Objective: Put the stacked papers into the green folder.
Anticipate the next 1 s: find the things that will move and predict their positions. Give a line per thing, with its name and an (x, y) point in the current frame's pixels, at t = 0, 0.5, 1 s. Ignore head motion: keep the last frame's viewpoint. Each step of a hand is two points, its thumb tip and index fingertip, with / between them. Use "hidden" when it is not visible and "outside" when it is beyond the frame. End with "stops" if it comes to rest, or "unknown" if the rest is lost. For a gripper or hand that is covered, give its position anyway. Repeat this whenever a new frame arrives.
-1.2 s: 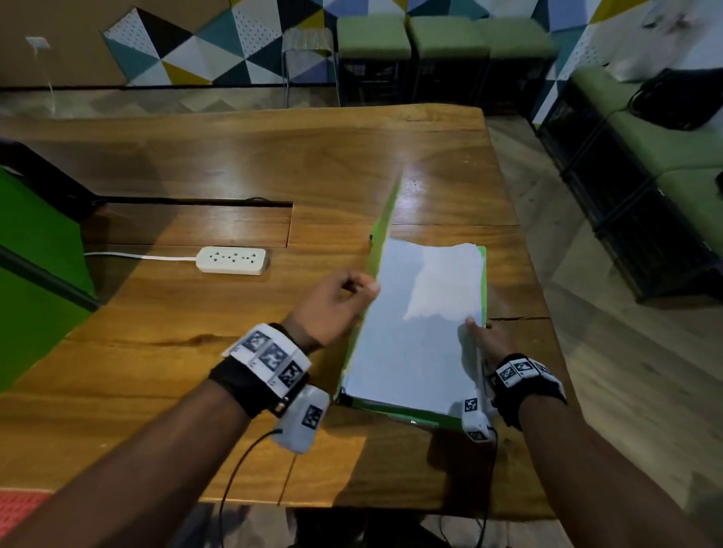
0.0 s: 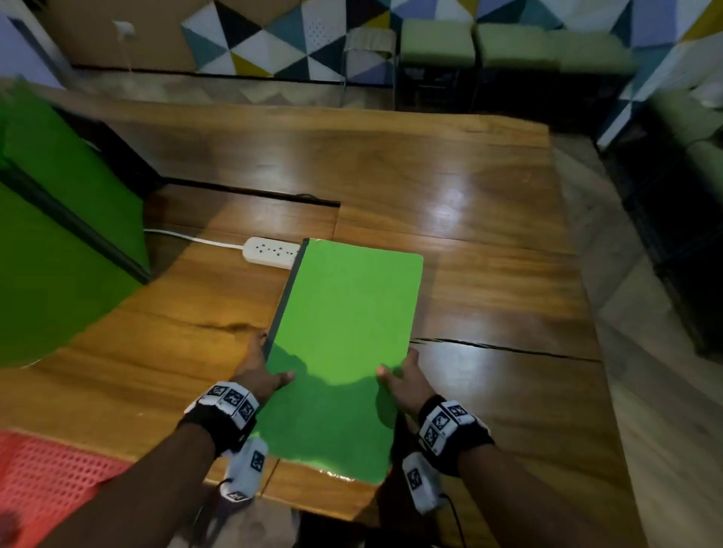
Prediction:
green folder with black spine: (340, 354) (256, 368) (249, 366)
left hand: (292, 375)/(266, 332) (209, 397)/(182, 360) (199, 393)/(175, 359)
right hand: (375, 366)/(399, 348) (294, 368)/(328, 349) (289, 372)/(328, 331)

